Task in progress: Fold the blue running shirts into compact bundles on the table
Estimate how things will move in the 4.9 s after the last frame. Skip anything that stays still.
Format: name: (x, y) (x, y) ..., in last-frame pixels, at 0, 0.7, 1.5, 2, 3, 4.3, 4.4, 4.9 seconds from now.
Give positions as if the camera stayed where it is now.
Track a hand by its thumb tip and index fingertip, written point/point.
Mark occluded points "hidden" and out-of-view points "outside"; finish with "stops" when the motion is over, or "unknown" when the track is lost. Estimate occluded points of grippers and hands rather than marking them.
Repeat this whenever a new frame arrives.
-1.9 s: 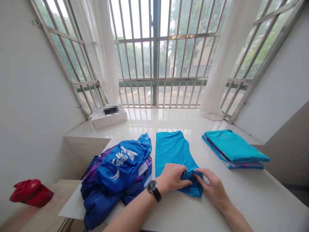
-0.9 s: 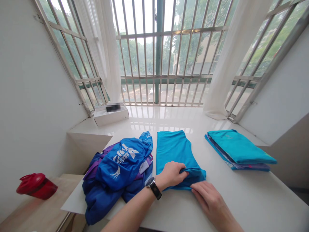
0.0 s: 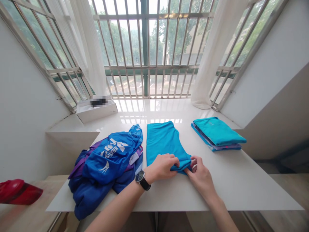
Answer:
turquoise running shirt with white logo: (165, 146) (166, 151) (167, 149) (167, 150) (167, 149) (171, 175) stops
left hand: (174, 172)/(178, 168) (150, 175)/(156, 177) (171, 184)/(170, 163) (151, 167)/(155, 165) (159, 174)/(160, 174) (160, 216)/(162, 201) (157, 214)/(163, 204) (150, 211)/(165, 200)
right hand: (185, 166)/(189, 160) (191, 175)/(184, 174) (175, 179)/(172, 167) (174, 179)/(170, 165) (176, 170)/(171, 166) unknown

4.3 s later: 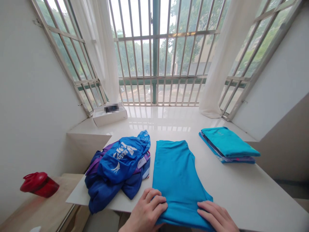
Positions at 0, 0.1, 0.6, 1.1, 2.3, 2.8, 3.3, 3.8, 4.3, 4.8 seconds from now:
turquoise running shirt with white logo: (178, 182) (177, 182) (176, 180) (176, 170) stops
left hand: (166, 222)/(168, 207) (163, 220)/(169, 210) (157, 215)/(171, 206) (163, 175)/(158, 182) (161, 178)/(163, 174) (163, 177)/(164, 175) (165, 178)/(166, 177) (163, 174)/(164, 175) (163, 176)/(161, 178) (166, 173)/(163, 176)

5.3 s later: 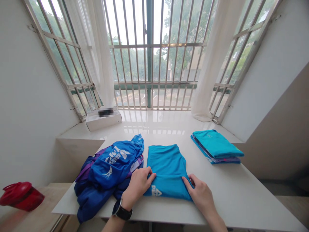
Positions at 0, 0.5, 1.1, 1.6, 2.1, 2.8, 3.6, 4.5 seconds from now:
turquoise running shirt with white logo: (167, 172) (167, 173) (167, 172) (167, 171) (168, 169) (169, 175) (177, 181) (176, 184)
left hand: (154, 173)/(152, 177) (152, 173)/(150, 176) (170, 194)/(170, 175) (167, 189)/(167, 173) (173, 204)/(175, 183) (163, 198)/(161, 179) (171, 211)/(171, 188) (163, 196)/(164, 201)
right hand: (184, 177)/(187, 183) (185, 176)/(186, 180) (184, 177)/(186, 173) (169, 194)/(169, 175) (182, 184)/(178, 170) (183, 191)/(179, 179) (188, 214)/(182, 192) (199, 200)/(196, 195)

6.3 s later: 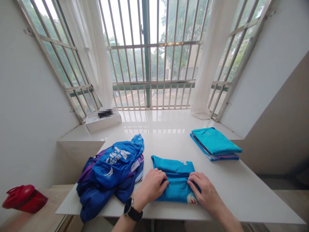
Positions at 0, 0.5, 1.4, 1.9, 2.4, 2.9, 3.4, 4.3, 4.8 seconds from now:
left hand: (168, 182)/(167, 184) (164, 180)/(163, 182) (162, 180)/(161, 181) (161, 176)/(162, 177) (159, 176)/(159, 178) (161, 181)/(160, 180) (159, 177)/(159, 179) (158, 176)/(158, 177) (164, 171)/(163, 170)
right hand: (188, 181)/(188, 184) (189, 177)/(190, 183) (189, 176)/(193, 183) (190, 177)/(193, 183) (192, 177)/(193, 181) (193, 178)/(193, 181) (195, 178)/(195, 179) (194, 182)/(194, 185) (182, 206)/(180, 203)

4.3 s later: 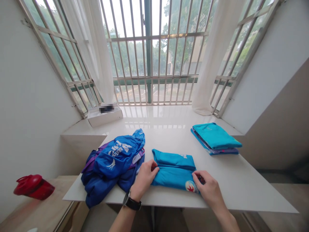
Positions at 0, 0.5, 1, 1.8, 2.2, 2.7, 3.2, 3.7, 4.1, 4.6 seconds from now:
turquoise running shirt with white logo: (174, 169) (172, 173) (171, 164) (169, 155) stops
left hand: (158, 168)/(158, 169) (164, 164)/(163, 163) (164, 165)/(168, 158) (156, 157)/(153, 156) (157, 158)/(153, 157) (156, 157)/(155, 156) (156, 156)/(154, 156) (156, 158)/(154, 158) (156, 155)/(153, 157) (156, 155)/(153, 157)
right hand: (193, 174)/(193, 177) (181, 195)/(179, 193) (178, 159)/(175, 160) (176, 155)/(177, 155) (179, 157)/(180, 157) (182, 157)/(183, 156) (180, 154)/(182, 156) (180, 153)/(182, 156) (178, 150)/(181, 156) (178, 150)/(181, 155)

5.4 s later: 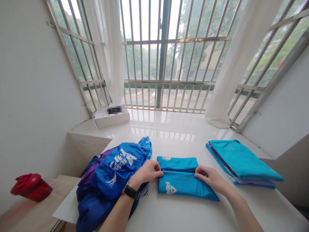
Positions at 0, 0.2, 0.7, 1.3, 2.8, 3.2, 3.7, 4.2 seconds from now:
left hand: (164, 174)/(161, 175) (165, 173)/(161, 173) (165, 179)/(165, 174) (167, 179)/(162, 180) (163, 170)/(161, 167) (166, 169)/(166, 170) stops
right hand: (193, 173)/(197, 178) (194, 174)/(197, 178) (195, 180)/(199, 179) (195, 180)/(197, 180) (196, 175)/(202, 175) (194, 173)/(189, 171) (193, 172)/(189, 174) (192, 173)/(189, 174)

